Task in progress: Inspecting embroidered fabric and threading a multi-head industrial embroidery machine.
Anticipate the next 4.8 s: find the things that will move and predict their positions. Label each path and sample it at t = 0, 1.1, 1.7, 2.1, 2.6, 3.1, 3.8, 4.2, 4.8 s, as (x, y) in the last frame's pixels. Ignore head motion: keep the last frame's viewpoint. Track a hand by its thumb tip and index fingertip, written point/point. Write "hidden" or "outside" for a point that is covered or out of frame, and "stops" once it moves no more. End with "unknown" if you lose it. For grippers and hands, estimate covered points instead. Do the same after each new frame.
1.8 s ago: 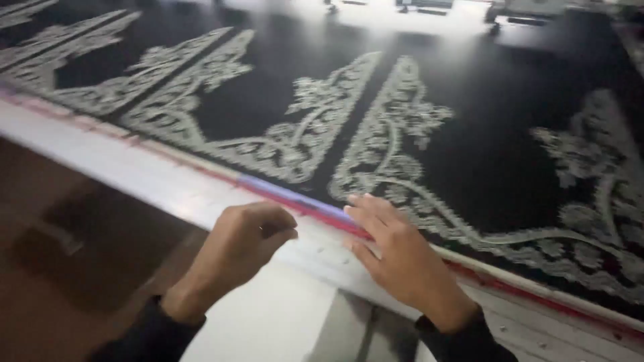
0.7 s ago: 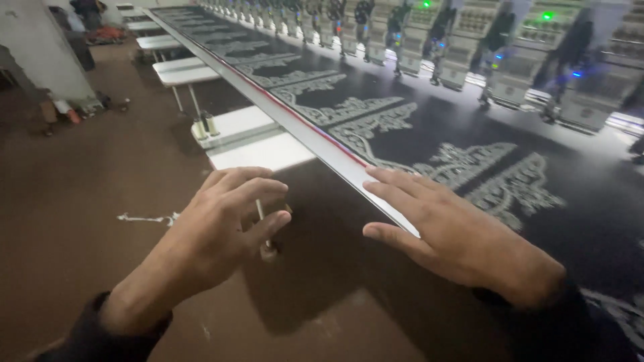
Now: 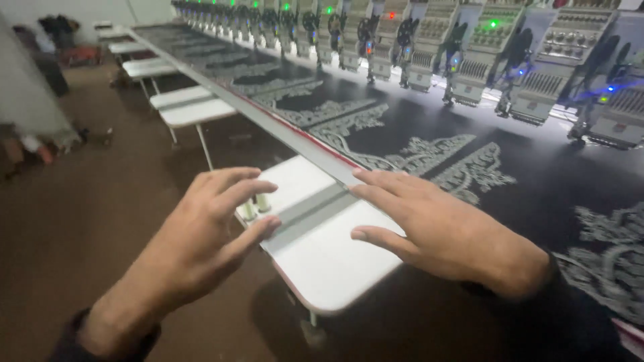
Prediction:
left hand: (274, 224)/(275, 192) (200, 72)/(208, 64) (234, 52)/(243, 50) (266, 41)/(273, 39) (311, 41)/(316, 42) (349, 88)/(353, 85) (380, 88)/(380, 88) stops
right hand: (359, 238)/(349, 188) (223, 85)/(236, 75) (240, 63)/(255, 56) (278, 48)/(289, 42) (312, 50)/(323, 50) (354, 90)/(360, 90) (382, 83)/(383, 84) (376, 73)/(376, 72) (380, 71)/(382, 71)

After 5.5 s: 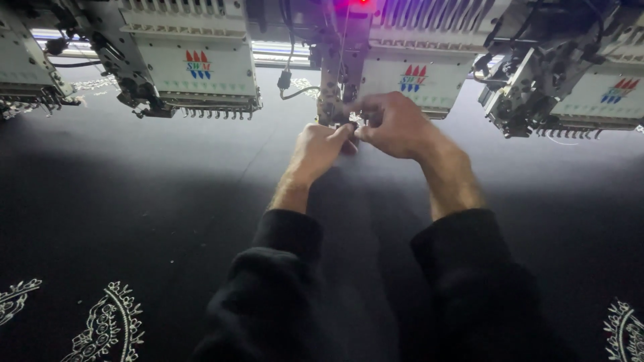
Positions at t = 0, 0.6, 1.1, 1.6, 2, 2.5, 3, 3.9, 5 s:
thin white embroidery thread: (353, 137) (361, 118) (376, 108) (375, 104) (376, 103) (371, 102) (361, 127) (363, 126) (369, 122)
left hand: (353, 128)/(355, 150) (356, 119)/(354, 120) (362, 116)/(366, 116) (363, 111)/(367, 112) (362, 107)/(366, 112) (362, 107)/(368, 108) (360, 129)/(353, 139) (355, 128)/(362, 122) (358, 120)/(365, 116)
right hand: (359, 132)/(348, 109) (370, 110)/(365, 113) (397, 95)/(388, 97) (393, 98)/(384, 103) (393, 92)/(386, 96) (387, 96)/(380, 104) (363, 125)/(354, 123) (371, 130)/(372, 131) (367, 131)/(368, 120)

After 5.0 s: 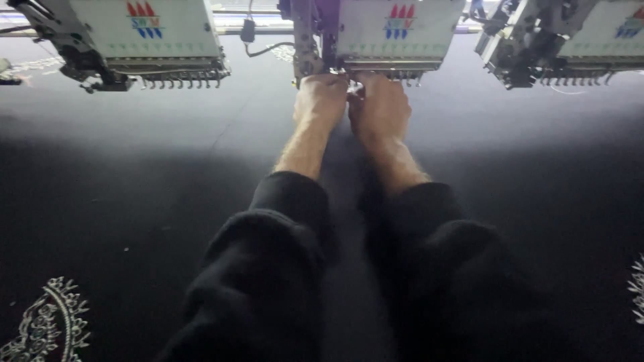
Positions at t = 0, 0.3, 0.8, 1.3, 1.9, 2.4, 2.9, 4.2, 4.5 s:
thin white embroidery thread: (351, 86) (357, 86) (344, 89) (345, 100) (344, 100) (344, 98) (344, 98) (344, 97) (344, 91)
left hand: (339, 85)/(347, 80) (334, 83)/(340, 83) (271, 84)/(266, 85) (334, 102)/(338, 109) (330, 100)/(338, 112) (325, 90)/(337, 93) (317, 86)/(332, 85) (324, 94)/(332, 90) (327, 93)/(334, 90)
right hand: (350, 96)/(350, 84) (358, 98)/(354, 79) (360, 104)/(352, 90) (347, 107)/(347, 99) (358, 99)/(351, 99) (360, 105)/(355, 91) (355, 99)/(352, 83) (358, 94)/(352, 90) (346, 82)/(354, 76)

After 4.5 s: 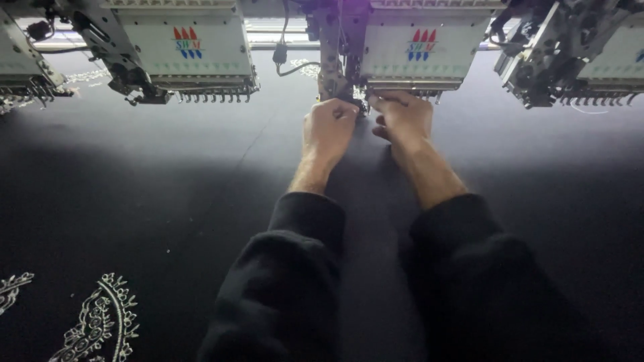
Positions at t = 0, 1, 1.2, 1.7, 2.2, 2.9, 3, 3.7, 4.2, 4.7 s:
thin white embroidery thread: (366, 107) (359, 128) (362, 121) (363, 113) (367, 112) (368, 109) (366, 108) stops
left hand: (351, 108)/(356, 105) (352, 116)/(361, 105) (355, 115)/(362, 107) (364, 123)/(368, 121) (351, 119)/(358, 121) (292, 32)/(355, 71) (296, 26)/(359, 66) outside/(330, 19) outside/(333, 18) (299, 2)/(339, 21)
right hand: (369, 98)/(376, 92) (358, 138)/(355, 138) (365, 126)/(363, 123) (363, 98)/(363, 100) (386, 110)/(384, 107) (376, 108)/(372, 111) stops

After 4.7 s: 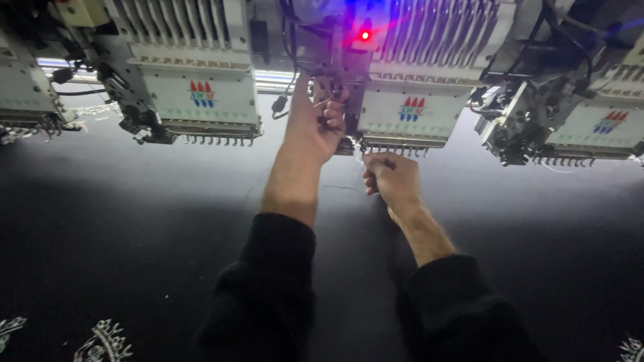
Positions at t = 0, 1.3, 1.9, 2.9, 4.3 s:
left hand: (307, 69)/(341, 86) (311, 79)/(327, 88) (330, 142)/(337, 164) (351, 160)/(343, 158) (348, 162)/(350, 156)

